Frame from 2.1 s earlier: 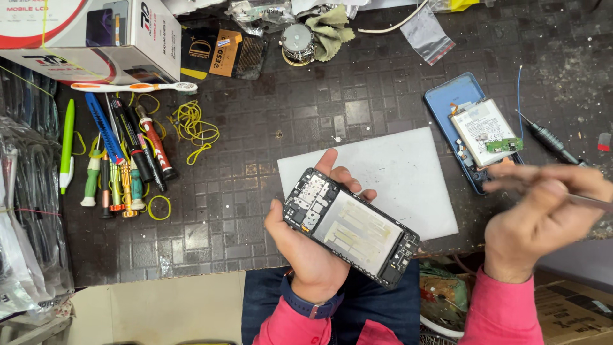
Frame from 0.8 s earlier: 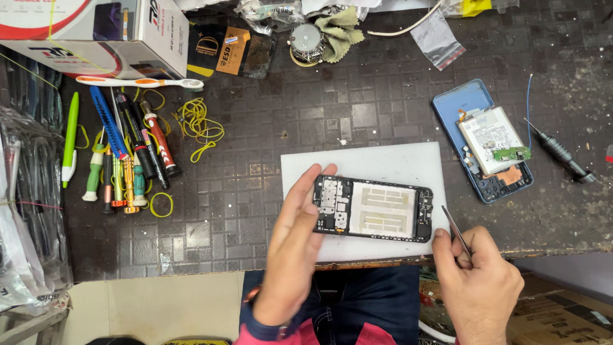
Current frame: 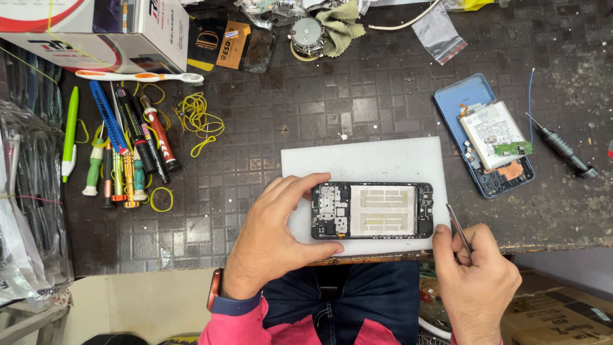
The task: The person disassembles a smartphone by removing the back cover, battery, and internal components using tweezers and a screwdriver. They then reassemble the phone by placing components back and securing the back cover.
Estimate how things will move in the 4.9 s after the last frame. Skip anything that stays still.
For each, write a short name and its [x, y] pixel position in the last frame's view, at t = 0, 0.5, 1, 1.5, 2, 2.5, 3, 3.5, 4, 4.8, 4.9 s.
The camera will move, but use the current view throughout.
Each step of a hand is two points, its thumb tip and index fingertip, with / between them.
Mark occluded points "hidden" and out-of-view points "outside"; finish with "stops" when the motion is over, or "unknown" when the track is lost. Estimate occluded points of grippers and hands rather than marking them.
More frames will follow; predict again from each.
black smartphone display frame: [372, 210] [371, 212] [370, 179] [353, 172] [356, 173] [367, 178] [353, 174] [359, 173] [366, 176] [375, 203] [375, 204]
left hand: [337, 248]/[327, 176] [337, 244]/[322, 182] [318, 202]/[304, 195] [316, 197]/[291, 208] [323, 208]/[294, 206] [320, 210]/[304, 199] [318, 209]/[301, 200] [317, 202]/[297, 205] [318, 200]/[302, 200] [344, 246]/[322, 181] [345, 247]/[324, 183]

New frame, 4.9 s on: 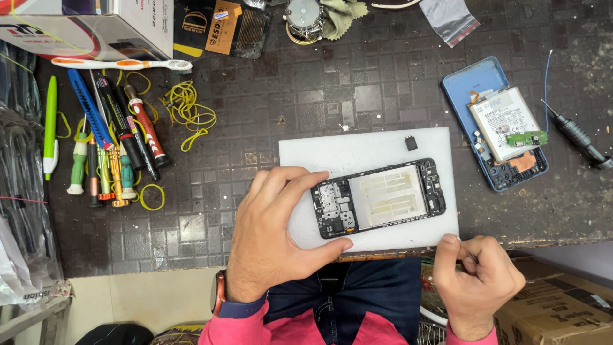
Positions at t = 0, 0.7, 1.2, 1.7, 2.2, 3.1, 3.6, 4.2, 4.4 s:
metal tweezers: hidden hidden hidden hidden [465, 242] [476, 250] [463, 243] [463, 276] [463, 263]
left hand: [346, 244]/[324, 177] [340, 247]/[327, 181] [341, 246]/[329, 182] [341, 236]/[319, 163] [353, 241]/[312, 146] [354, 246]/[335, 174] [349, 247]/[334, 178] stops
right hand: [452, 233]/[463, 259] [455, 232]/[464, 257] [455, 232]/[464, 258] [454, 233]/[463, 257] [434, 247]/[463, 246] [442, 249]/[460, 227] [455, 253]/[466, 239] [434, 266]/[437, 257] [430, 259]/[443, 248]

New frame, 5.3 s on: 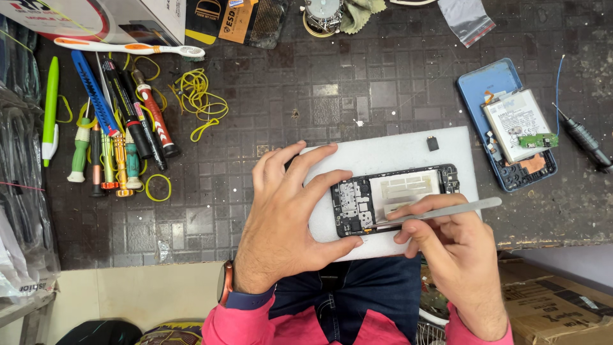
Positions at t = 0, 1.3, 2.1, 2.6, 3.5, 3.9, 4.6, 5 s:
black smartphone display frame: [395, 198] [391, 202] [506, 172] [363, 209] [346, 207] [345, 206] [352, 210] [358, 214]
metal tweezers: [441, 212] hidden [601, 175] [449, 202] [469, 110] [506, 79] [472, 208] [464, 217]
white foam pad: [391, 194] [391, 194] [391, 194] [391, 194] [398, 199] [400, 198] [405, 196] [396, 193]
small black phone component: [432, 144] [432, 144] [432, 144] [432, 144] [469, 106] [488, 86] [493, 83] [493, 83]
left hand: [353, 243]/[346, 176] [352, 244]/[341, 179] [352, 243]/[338, 167] [360, 217]/[332, 189] [334, 195]/[333, 185] [332, 194]/[333, 185] [342, 205]/[327, 202] [347, 216]/[334, 210]
right hand: [412, 221]/[417, 209] [406, 184]/[416, 145] [555, 179]/[562, 168] [390, 223]/[415, 199] [469, 126]/[494, 125] [506, 88]/[528, 89] [423, 250]/[491, 195] [418, 243]/[482, 196]

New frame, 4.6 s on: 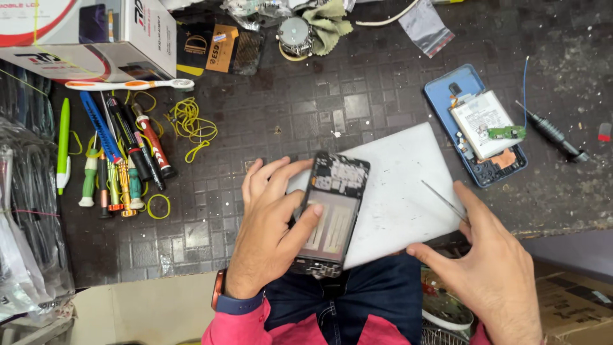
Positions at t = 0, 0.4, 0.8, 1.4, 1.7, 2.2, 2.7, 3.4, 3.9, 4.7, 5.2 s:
black smartphone display frame: [330, 214] [337, 218] [340, 221] [350, 213] [350, 214] [340, 214] [342, 213] [346, 216] stops
metal tweezers: [448, 203] [441, 212] [436, 215] [466, 206] [441, 206] [422, 193] [375, 207] [412, 195] [393, 196] stops
white foam pad: [377, 196] [364, 193] stops
left hand: [319, 210]/[307, 209] [325, 220]/[315, 215] [330, 222]/[319, 216] [347, 198]/[344, 183] [348, 199]/[346, 184] [351, 204]/[347, 191] [349, 209]/[340, 202] [348, 193]/[346, 185] stops
right hand: [407, 248]/[465, 190] [401, 242]/[456, 191] [399, 242]/[453, 191] [468, 227]/[463, 211] [436, 216]/[439, 197] [386, 194]/[398, 183] [379, 220]/[396, 201] [401, 193]/[408, 182] [386, 196]/[392, 190] stops

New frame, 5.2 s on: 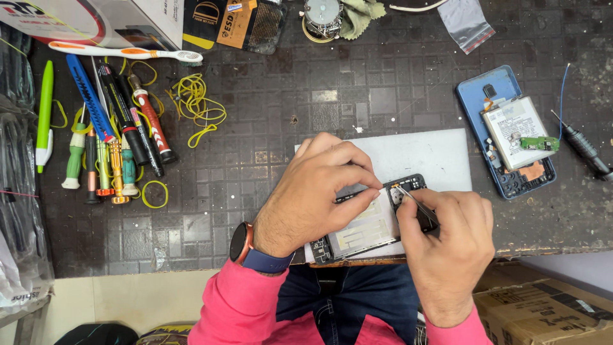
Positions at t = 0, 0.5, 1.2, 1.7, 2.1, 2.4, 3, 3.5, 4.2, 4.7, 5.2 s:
metal tweezers: [418, 204] [455, 180] [447, 176] [438, 171] [448, 165] [452, 164] [451, 165] [455, 169] stops
right hand: [410, 198]/[419, 196] [421, 187]/[419, 173] [435, 190]/[414, 174] [434, 185]/[409, 170] [426, 187]/[413, 173] [420, 185]/[413, 170] [417, 181]/[414, 169] [415, 190]/[412, 175] [416, 188]/[414, 178] [418, 192]/[409, 180] [412, 192]/[407, 176]

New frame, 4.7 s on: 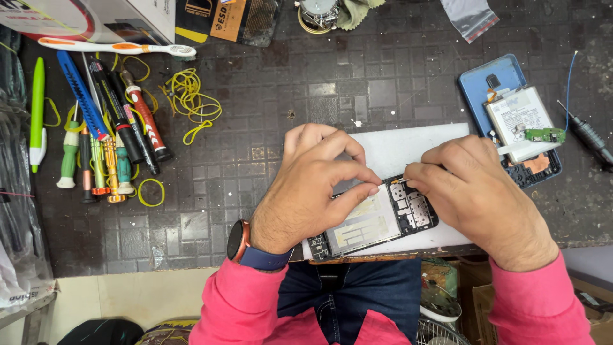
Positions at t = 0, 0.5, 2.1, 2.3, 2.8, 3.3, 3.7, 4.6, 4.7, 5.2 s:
metal tweezers: [462, 162] [459, 161] [449, 163] [450, 162] [460, 163] [454, 167] [454, 169] [451, 164] stops
right hand: [419, 187]/[409, 175] [413, 187]/[408, 171] [407, 188]/[412, 173] [407, 188]/[412, 174] [414, 191]/[410, 179] [409, 189]/[410, 177] stops

